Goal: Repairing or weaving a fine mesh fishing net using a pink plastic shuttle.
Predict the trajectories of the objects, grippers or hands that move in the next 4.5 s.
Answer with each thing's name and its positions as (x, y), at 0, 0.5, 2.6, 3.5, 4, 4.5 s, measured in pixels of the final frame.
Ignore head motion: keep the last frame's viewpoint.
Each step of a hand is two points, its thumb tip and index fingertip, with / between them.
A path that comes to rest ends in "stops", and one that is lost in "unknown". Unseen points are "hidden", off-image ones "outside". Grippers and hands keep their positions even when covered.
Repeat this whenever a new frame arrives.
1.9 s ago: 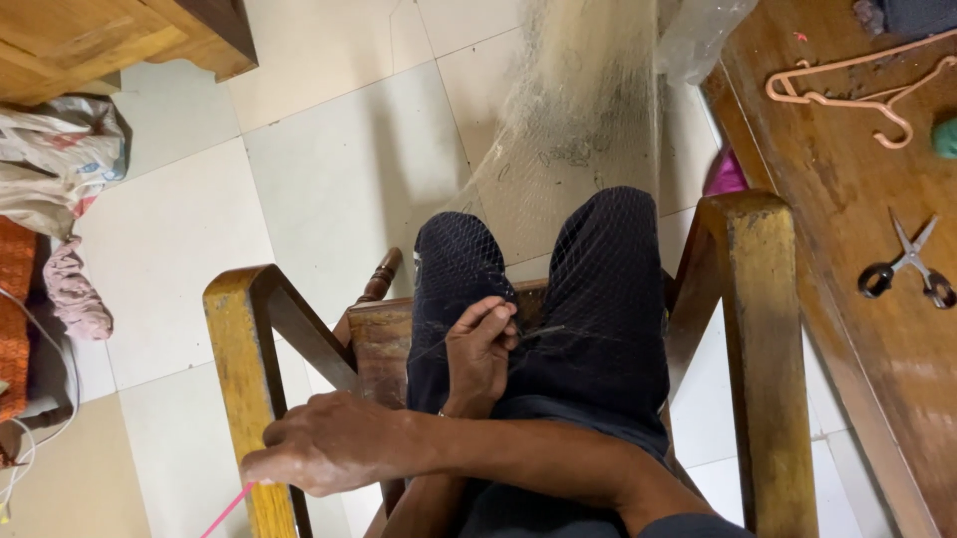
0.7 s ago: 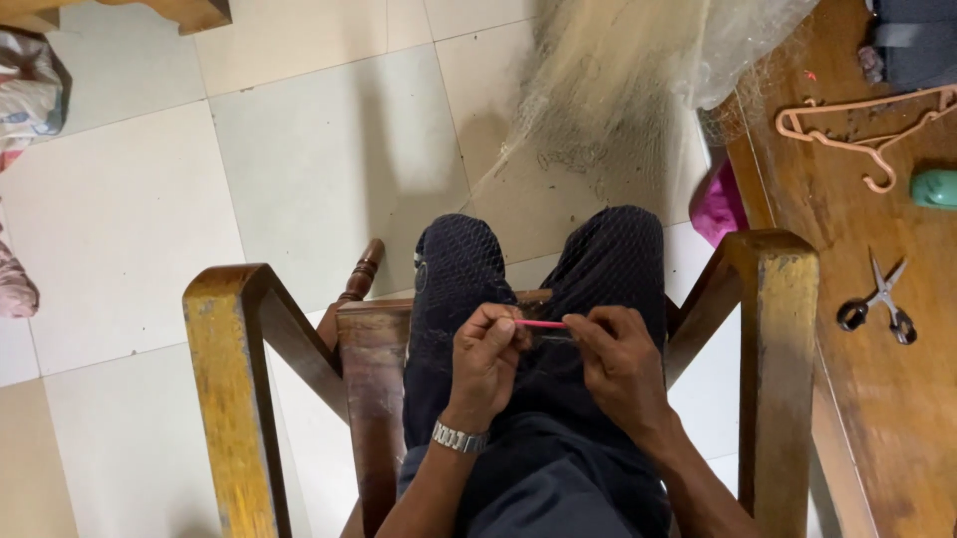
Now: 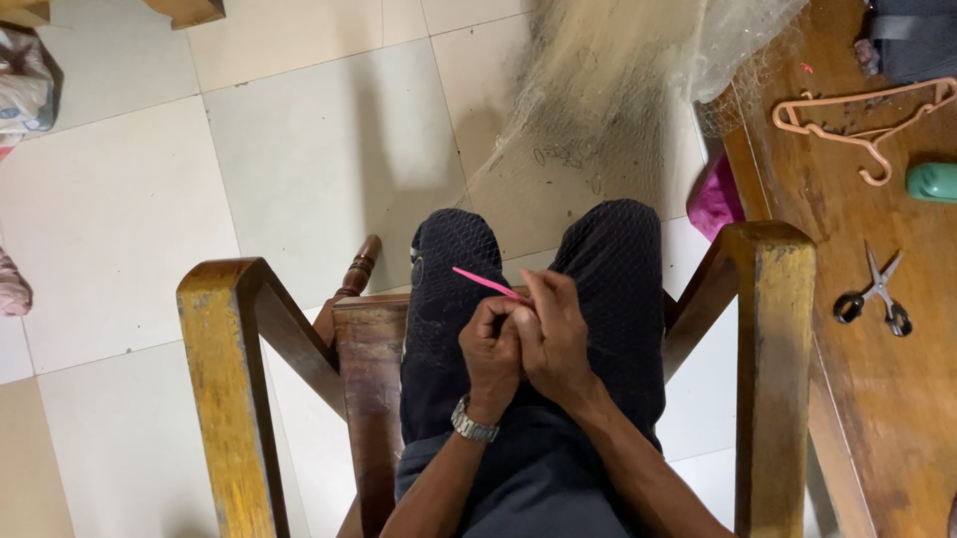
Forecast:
pink plastic netting shuttle: (496, 285) (488, 266) hidden hidden hidden (543, 273)
left hand: (522, 307)/(521, 310) (520, 303)/(524, 313) (525, 324)/(524, 332) (526, 344)/(526, 348) (528, 348)/(520, 344) (500, 313)/(508, 322)
right hand: (519, 303)/(518, 273) (491, 268)/(483, 269) outside outside outside (578, 262)/(567, 263)

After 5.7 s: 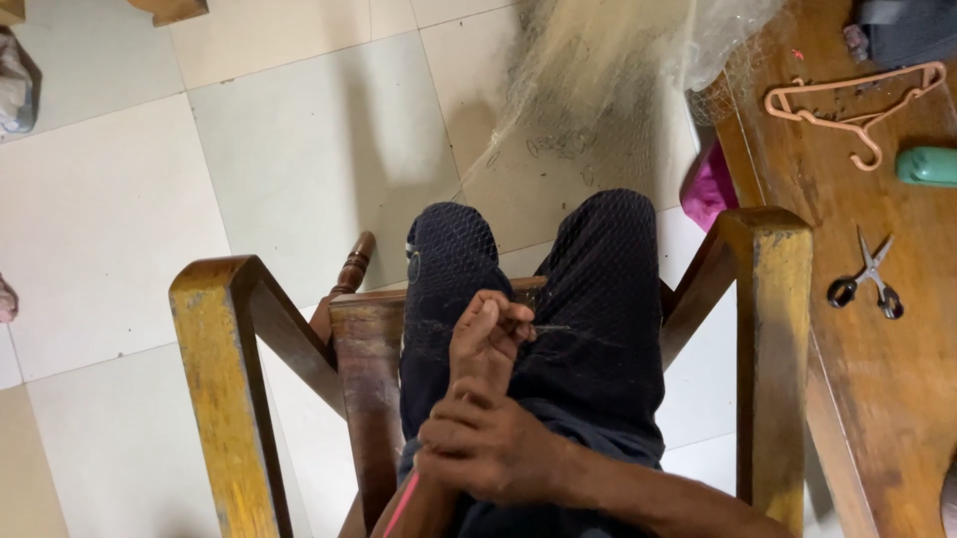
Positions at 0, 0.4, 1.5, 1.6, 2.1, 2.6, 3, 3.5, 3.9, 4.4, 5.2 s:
pink plastic netting shuttle: (407, 496) hidden hidden hidden (299, 494) (248, 448) (258, 457) (250, 465) (249, 461) (246, 464) (344, 454)
fine mesh fishing net: (574, 131) (575, 131) (568, 123) (563, 119) (554, 116) (595, 120) (610, 120) (591, 121) (588, 121) (590, 121) (578, 125)
left hand: (492, 303)/(505, 310) (479, 303)/(500, 307) (494, 307)/(469, 311) (494, 308)/(468, 309) (517, 326)/(512, 326) (505, 311)/(478, 295) (515, 295)/(489, 286) (499, 303)/(470, 292) (505, 297)/(481, 292) (515, 297)/(486, 286) (531, 336)/(523, 333)
right hand: (426, 457)/(419, 455) (394, 525)/(405, 517) (397, 523)/outside (371, 525)/(317, 525) (325, 492)/(308, 487) (282, 460)/(266, 453) (290, 465)/(272, 460) (284, 470)/(264, 465) (276, 469)/(261, 466) (275, 470)/(261, 467) (378, 450)/(362, 451)

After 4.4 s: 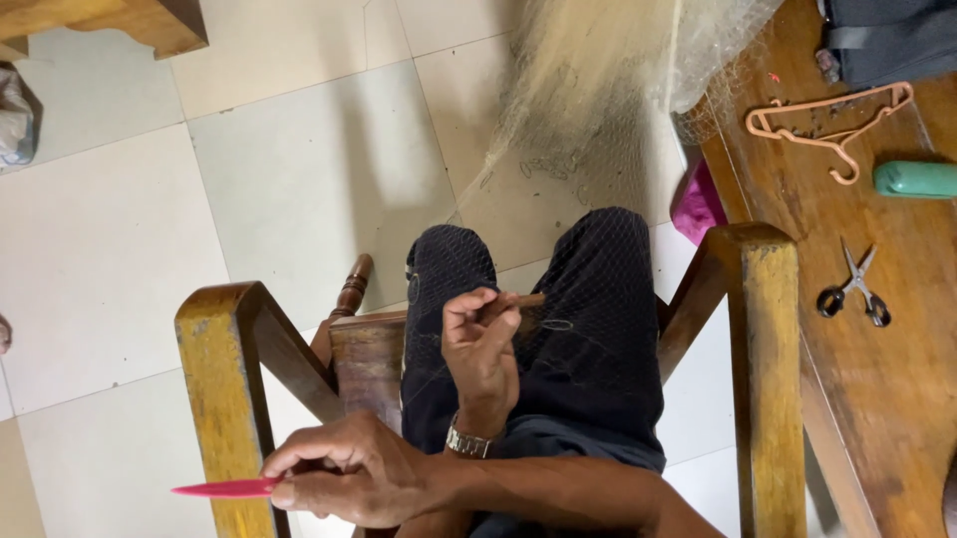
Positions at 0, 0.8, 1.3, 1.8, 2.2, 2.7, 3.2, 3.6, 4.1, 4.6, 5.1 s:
pink plastic netting shuttle: (247, 487) (345, 473) (560, 302) (532, 314) (511, 323) (513, 320) (513, 310) (491, 329) (297, 428) (327, 496) outside
fine mesh fishing net: (576, 146) (565, 150) (578, 151) (573, 152) (560, 152) (566, 154) (564, 154) (575, 158) (577, 157) (583, 159) (594, 164)
left hand: (510, 315)/(481, 306) (526, 353)/(518, 351) (557, 358)/(559, 360) (567, 357)/(569, 361) (558, 364)/(559, 369) (569, 368)/(569, 376) (580, 375)/(577, 384) (568, 377)/(562, 387) (489, 340)/(484, 339) (521, 349)/(516, 340) (524, 351)/(515, 342)
right hand: (276, 493)/(261, 490) (378, 468)/(363, 470) (596, 303)/(592, 307) (580, 292)/(585, 319) (537, 325)/(535, 315) (538, 310)/(535, 310) (543, 314)/(530, 302) (521, 321)/(531, 321) (334, 410)/(334, 418) (372, 471)/(365, 471) (414, 515)/(402, 518)

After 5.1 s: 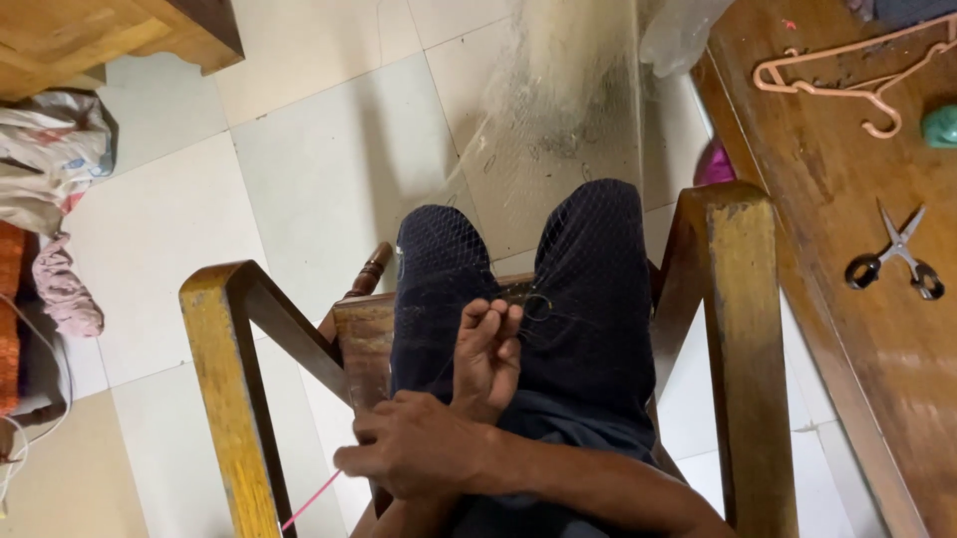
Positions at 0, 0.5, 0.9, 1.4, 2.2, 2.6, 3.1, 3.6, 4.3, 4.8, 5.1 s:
pink plastic netting shuttle: (321, 490) (289, 498) (277, 481) (278, 466) (515, 295) (491, 286) (471, 261) (298, 476) (227, 500) (237, 449) (435, 249)
fine mesh fishing net: (556, 127) (540, 135) (537, 135) (539, 132) (514, 127) (516, 124) (521, 119) (513, 121) (505, 124) (510, 121) (522, 120)
left hand: (495, 318)/(486, 309) (492, 316)/(488, 306) (503, 312)/(500, 305) (502, 308)/(502, 309) (483, 299)/(481, 299) (487, 291)/(484, 293) (491, 291)/(498, 299) (496, 298)/(495, 303) (490, 313)/(491, 319) (473, 304)/(484, 309) (467, 296)/(479, 305)
right hand: (365, 460)/(353, 461) (342, 466)/(323, 466) (312, 450)/(315, 453) (293, 424)/(305, 432) (548, 294)/(532, 288) (523, 295)/(508, 282) (469, 271)/(475, 272) (321, 450)/(310, 453) (257, 489)/(225, 476) (276, 451)/(275, 452) (457, 263)/(449, 260)

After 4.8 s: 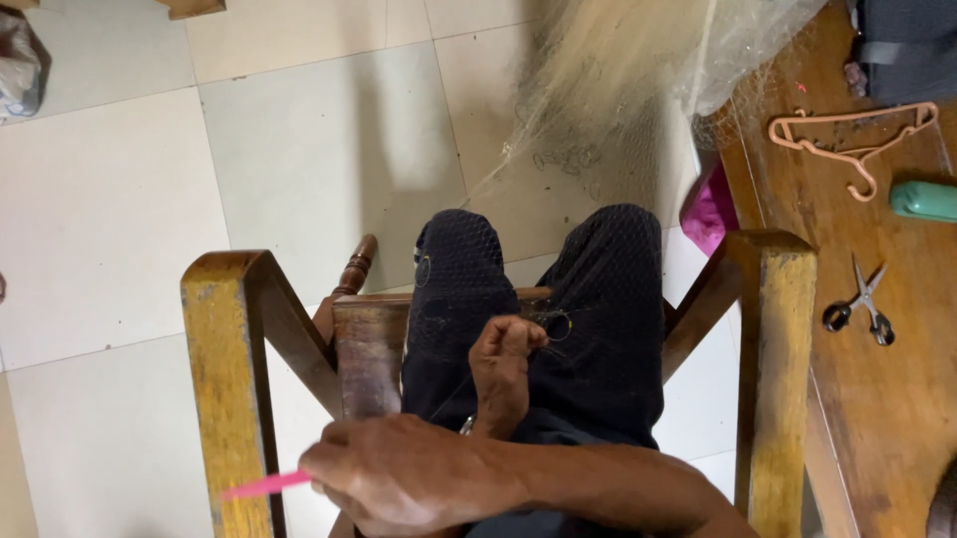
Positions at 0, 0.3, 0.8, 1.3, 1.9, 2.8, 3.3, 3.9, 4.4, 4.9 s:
pink plastic netting shuttle: (281, 481) (505, 267) (584, 297) (526, 323) (525, 359) hidden hidden hidden (549, 274) (617, 242)
fine mesh fishing net: (586, 142) (591, 141) (601, 145) (604, 145) (602, 142) (613, 151) (613, 148) (583, 135) (579, 135) (621, 146)
left hand: (521, 324)/(530, 330) (508, 313)/(519, 324) (516, 319)/(535, 326) (525, 312)/(542, 317) (522, 313)/(541, 317) (531, 343)/(537, 337) (545, 351)/(528, 336) (530, 327)/(520, 331) (560, 342)/(561, 342) (562, 340)/(564, 345)
right hand: (327, 484)/(325, 484) (529, 284)/(518, 279) (611, 286)/(590, 287) (544, 324)/(540, 307) (525, 370)/(509, 362) outside outside outside/(354, 520) (578, 276)/(566, 264) (631, 263)/(609, 266)

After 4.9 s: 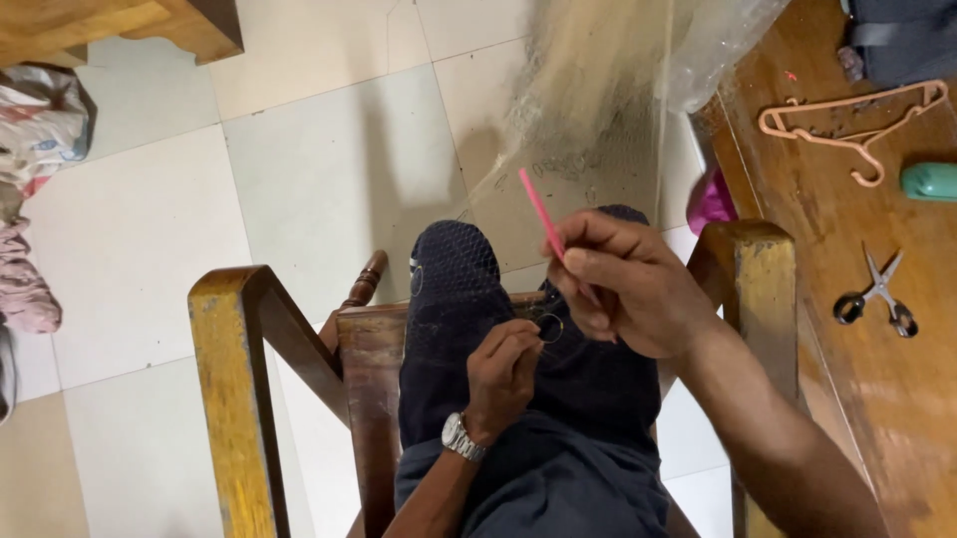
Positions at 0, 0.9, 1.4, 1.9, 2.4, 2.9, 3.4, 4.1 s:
pink plastic netting shuttle: (553, 239) (501, 321) (383, 390) (323, 468) (309, 467) (296, 473) (303, 461) (523, 324)
fine mesh fishing net: (579, 149) (577, 156) (574, 156) (573, 156) (567, 158) (565, 159) stops
left hand: (535, 340)/(539, 345) (548, 349)/(555, 358) (502, 337)/(496, 338) (484, 331)/(478, 324) (485, 337)/(480, 324) (492, 336)/(491, 328) (494, 332)/(493, 330) (491, 325)/(492, 328)
right hand: (567, 258)/(550, 262) (513, 298)/(525, 310) (423, 365)/(400, 372) (361, 436)/(355, 444) (348, 433)/(352, 446) (336, 440)/(333, 447) (329, 428)/(335, 435) (561, 323)/(543, 317)

